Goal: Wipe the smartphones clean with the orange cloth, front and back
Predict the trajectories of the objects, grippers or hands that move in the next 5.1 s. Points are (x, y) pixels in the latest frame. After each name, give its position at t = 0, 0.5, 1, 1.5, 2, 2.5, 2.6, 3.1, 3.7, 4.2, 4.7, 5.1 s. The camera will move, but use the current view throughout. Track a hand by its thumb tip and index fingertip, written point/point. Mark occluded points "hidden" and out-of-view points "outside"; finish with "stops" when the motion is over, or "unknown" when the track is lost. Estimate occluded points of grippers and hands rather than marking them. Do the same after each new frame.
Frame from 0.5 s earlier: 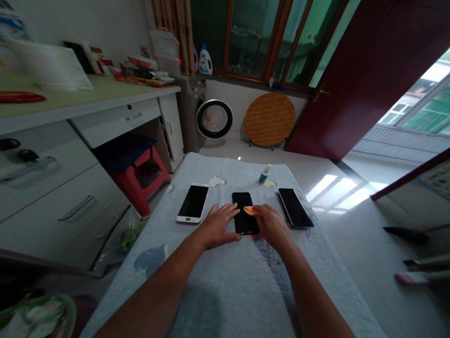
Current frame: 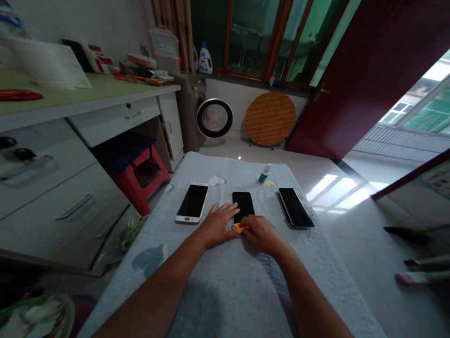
orange cloth: (238, 228) (241, 212) (244, 197) (236, 201) (266, 212) (263, 213) (263, 213) (265, 217) (276, 226) stops
black smartphone: (244, 211) (244, 213) (245, 214) (244, 213) (245, 214) (245, 213) (245, 213) (245, 213) (245, 212) (246, 213) (282, 199) (296, 202)
left hand: (239, 236)/(241, 212) (237, 236)/(239, 204) (237, 235)/(241, 210) (237, 234)/(236, 199) (238, 236)/(240, 209) (238, 237)/(239, 209) (238, 237)/(238, 209) (238, 237)/(239, 210) (226, 222)/(238, 206) (225, 220)/(236, 206) (229, 214)/(239, 204) (230, 213)/(238, 204)
right hand: (245, 229)/(241, 231) (249, 215)/(243, 216) (251, 199)/(247, 197) (241, 205)/(235, 204) (268, 217)/(266, 210) (266, 216)/(262, 216) (266, 215)/(262, 217) (265, 213)/(266, 218) (237, 226)/(247, 207) (239, 225)/(247, 208) (278, 210)/(288, 196) (293, 210)/(305, 200)

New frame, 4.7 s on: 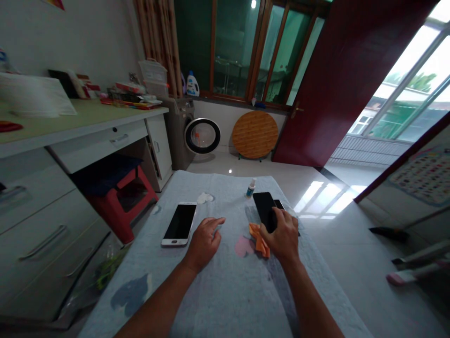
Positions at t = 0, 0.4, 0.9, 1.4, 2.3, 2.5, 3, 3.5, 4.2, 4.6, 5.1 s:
orange cloth: (259, 240) (259, 240) (259, 240) (259, 240) (251, 229) (252, 229) (247, 228) (247, 228) (245, 227) (247, 227) (248, 227)
black smartphone: (267, 211) (281, 213) (280, 214) (280, 214) (283, 217) stops
large white smartphone: (180, 223) (180, 223) (180, 223) (183, 215) (183, 219) (184, 216) (219, 227) (219, 231) (228, 236) stops
left hand: (217, 231)/(226, 220) (218, 231)/(226, 221) (218, 229)/(226, 219) (195, 213)/(194, 197) (192, 221)/(179, 206) (191, 219)/(179, 202) (222, 237)/(218, 218) (228, 251)/(219, 224) (232, 267)/(226, 225) (232, 267)/(226, 226) (228, 266)/(226, 226)
right hand: (263, 223)/(272, 208) (279, 221)/(288, 209) (278, 222)/(288, 210) (278, 220)/(291, 210) (253, 240)/(252, 222) (255, 239)/(251, 224) (252, 234)/(247, 233) (247, 229)/(247, 226) (249, 229)/(247, 226) (248, 229)/(246, 228) (250, 228)/(250, 231)

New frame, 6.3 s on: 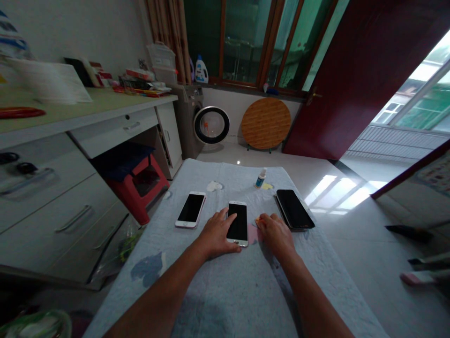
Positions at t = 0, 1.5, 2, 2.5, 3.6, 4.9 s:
orange cloth: (257, 222) (234, 231) (244, 236) (232, 236) (244, 239) (248, 207)
right hand: (260, 220)/(260, 224) (238, 236)/(232, 238) (252, 238)/(244, 242) (237, 240)/(231, 244) (248, 241)/(240, 241) (251, 208)/(246, 206)

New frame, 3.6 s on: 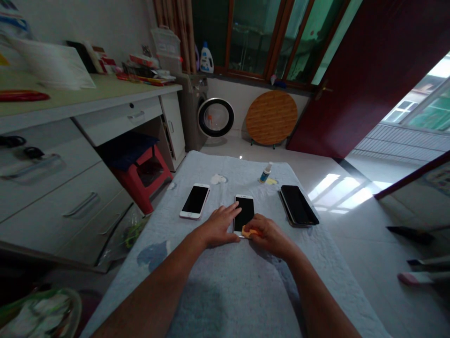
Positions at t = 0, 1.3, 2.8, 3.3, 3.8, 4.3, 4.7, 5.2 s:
orange cloth: (248, 232) (252, 201) (237, 207) (240, 227) (247, 197) (240, 215) (240, 228) (241, 198)
left hand: (238, 242)/(242, 210) (239, 242)/(241, 210) (242, 242)/(234, 196) (243, 242)/(242, 207) (242, 243)/(241, 207) (242, 242)/(240, 202) (243, 242)/(242, 207) (242, 244)/(242, 207)
right hand: (252, 235)/(244, 234) (255, 203)/(250, 201) (240, 209)/(234, 208) (245, 228)/(237, 229) (251, 198)/(246, 196) (245, 217)/(238, 217) (245, 227)/(238, 228) (245, 197)/(241, 196)

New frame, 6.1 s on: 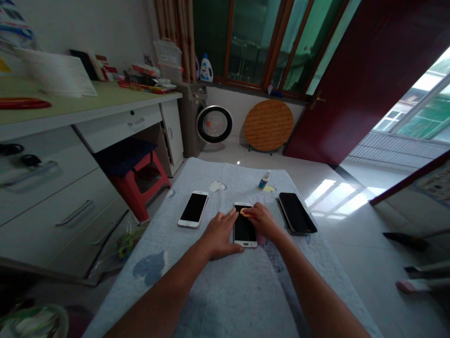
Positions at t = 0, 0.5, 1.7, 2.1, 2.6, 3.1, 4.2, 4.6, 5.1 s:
orange cloth: (245, 212) (247, 236) (242, 201) (236, 223) (247, 218) (242, 226) (236, 199) (242, 199) (253, 203)
right hand: (248, 216)/(241, 213) (252, 238)/(244, 238) (244, 202)/(240, 200) (238, 222)/(231, 221) (252, 220)/(244, 217) (246, 228)/(237, 225) (238, 199)/(235, 199) (243, 199)/(242, 199) (253, 204)/(253, 208)

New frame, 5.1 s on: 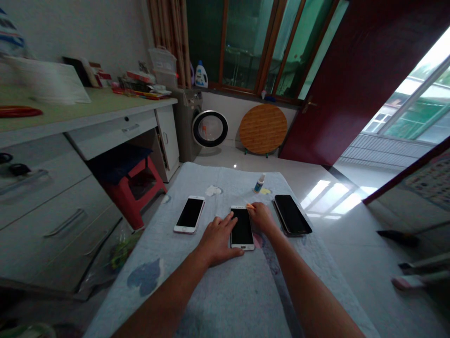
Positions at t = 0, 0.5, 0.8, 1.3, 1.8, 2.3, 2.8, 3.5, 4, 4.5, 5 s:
orange cloth: (250, 207) (255, 231) (258, 243) (251, 210) (235, 203) (229, 209) (242, 204) (242, 204) (230, 215) (230, 210) (230, 205)
right hand: (250, 208)/(250, 211) (253, 232)/(253, 238) (256, 245)/(254, 247) (252, 212)/(250, 214) (238, 203)/(235, 203) (231, 208)/(227, 211) (244, 203)/(241, 204) (243, 203)/(242, 204) (232, 213)/(229, 216) (229, 210)/(228, 211) (230, 206)/(228, 207)

